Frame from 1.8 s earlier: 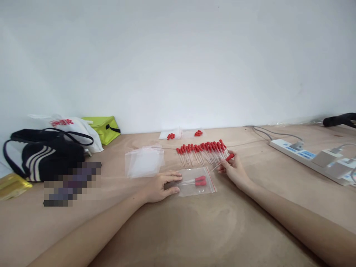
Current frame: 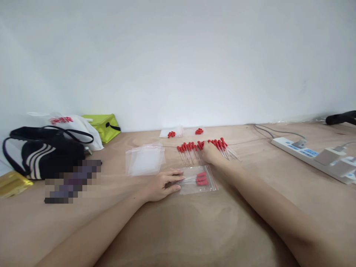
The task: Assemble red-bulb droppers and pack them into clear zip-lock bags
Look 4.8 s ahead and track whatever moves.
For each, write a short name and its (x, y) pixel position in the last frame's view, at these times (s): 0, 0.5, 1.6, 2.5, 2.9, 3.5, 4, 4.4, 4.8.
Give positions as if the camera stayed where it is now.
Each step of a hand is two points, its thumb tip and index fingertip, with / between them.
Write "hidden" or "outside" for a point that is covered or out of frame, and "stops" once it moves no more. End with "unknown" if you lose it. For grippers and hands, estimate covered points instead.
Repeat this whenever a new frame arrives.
red-bulb dropper: (203, 147) (223, 157) (193, 172) (193, 172) (193, 172) (193, 172) hidden hidden hidden
red-bulb dropper: hidden hidden hidden (217, 150) (222, 161) (215, 166) (196, 172) hidden hidden
right hand: (206, 152)/(203, 146) (221, 155)/(227, 150) (211, 161)/(209, 161) (213, 152)/(219, 138) (219, 159)/(227, 156) (215, 163)/(220, 163) (206, 177)/(205, 179) (206, 167)/(206, 170) (203, 170)/(210, 173)

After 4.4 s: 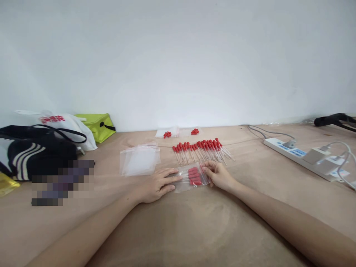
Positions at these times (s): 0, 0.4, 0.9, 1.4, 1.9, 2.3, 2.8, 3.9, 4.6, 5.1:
clear zip-lock bag: (190, 177) (192, 182) (203, 158) (230, 150) (232, 150) stops
clear zip-lock bag: hidden hidden (143, 158) (143, 158) (162, 163) (184, 180) (186, 181) hidden (187, 179) (187, 179)
red-bulb dropper: hidden hidden hidden hidden hidden (219, 144) (219, 146) (205, 168) (199, 173) (193, 179)
left hand: (173, 186)/(183, 178) (175, 190)/(185, 180) (156, 166)/(152, 157) (147, 165)/(148, 166) (157, 169)/(165, 162) (173, 198)/(181, 184) unknown
right hand: (201, 167)/(200, 170) (197, 170)/(204, 173) (218, 151)/(220, 152) (237, 148)/(237, 148) unknown

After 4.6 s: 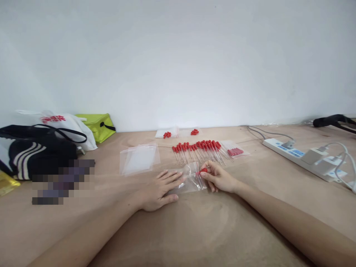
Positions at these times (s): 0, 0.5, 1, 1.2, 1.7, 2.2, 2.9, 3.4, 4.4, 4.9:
red-bulb dropper: (199, 173) (192, 179) (190, 179) (190, 180) stops
red-bulb dropper: hidden hidden hidden hidden hidden hidden (210, 153) (217, 160) (192, 176) (191, 178)
left hand: (178, 195)/(187, 179) (171, 189)/(179, 176) (172, 190)/(181, 179) (172, 190)/(181, 179) (172, 191)/(180, 181) (174, 190)/(168, 188) (173, 187)/(179, 182) (172, 185)/(181, 183) (173, 186)/(180, 177) (172, 185)/(179, 182)
right hand: (200, 173)/(203, 172) (198, 181)/(196, 177) (198, 178)/(199, 178) (199, 172)/(197, 179) (200, 171)/(205, 176) (200, 154)/(198, 152) (208, 156)/(209, 144) (215, 158)/(223, 152) (202, 175)/(198, 177) (199, 152)/(197, 147)

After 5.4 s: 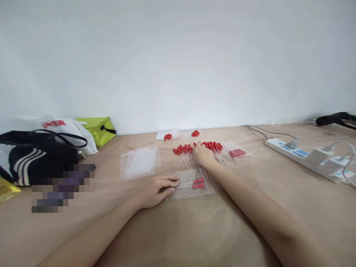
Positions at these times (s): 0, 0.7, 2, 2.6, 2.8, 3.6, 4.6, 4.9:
red-bulb dropper: (196, 148) (226, 159) (196, 176) (191, 181) (191, 181) (191, 181) (191, 181) hidden
red-bulb dropper: hidden hidden hidden hidden hidden (193, 153) (223, 161) (209, 167)
right hand: (198, 152)/(198, 145) (224, 157)/(232, 149) (200, 173)/(205, 171) (203, 169)/(206, 173) (206, 167)/(207, 169) (192, 155)/(192, 155) (219, 159)/(227, 151) (215, 159)/(214, 159)

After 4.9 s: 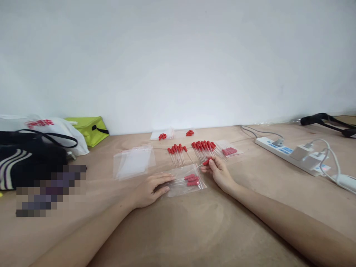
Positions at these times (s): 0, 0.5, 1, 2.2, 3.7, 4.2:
red-bulb dropper: (202, 165) (190, 175) (186, 175) hidden hidden hidden
red-bulb dropper: (187, 153) (187, 153) (187, 153) (188, 153) (211, 160) (195, 170)
right hand: (208, 158)/(207, 158) (198, 171)/(199, 173) (198, 174)/(198, 177) (192, 157)/(191, 155) (209, 156)/(213, 153) (197, 166)/(199, 164)

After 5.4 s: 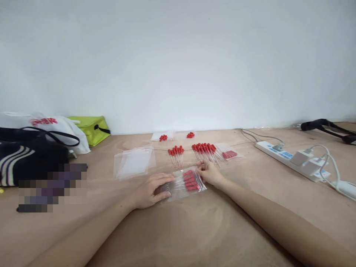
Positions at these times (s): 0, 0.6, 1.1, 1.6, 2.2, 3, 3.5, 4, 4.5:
clear zip-lock bag: (184, 184) (187, 180) (212, 165) (232, 153) stops
clear zip-lock bag: hidden hidden hidden hidden (136, 161) (139, 165) (142, 164) (179, 184) (178, 183)
red-bulb dropper: hidden hidden hidden hidden hidden (216, 151) (214, 142) (216, 160) (210, 165)
left hand: (170, 194)/(176, 180) (169, 192)/(175, 176) (168, 189)/(173, 173) (168, 188)/(172, 174) (151, 170)/(147, 161) (154, 174)/(153, 168) (146, 178)/(157, 170) (162, 197)/(172, 202) (171, 193)/(174, 183)

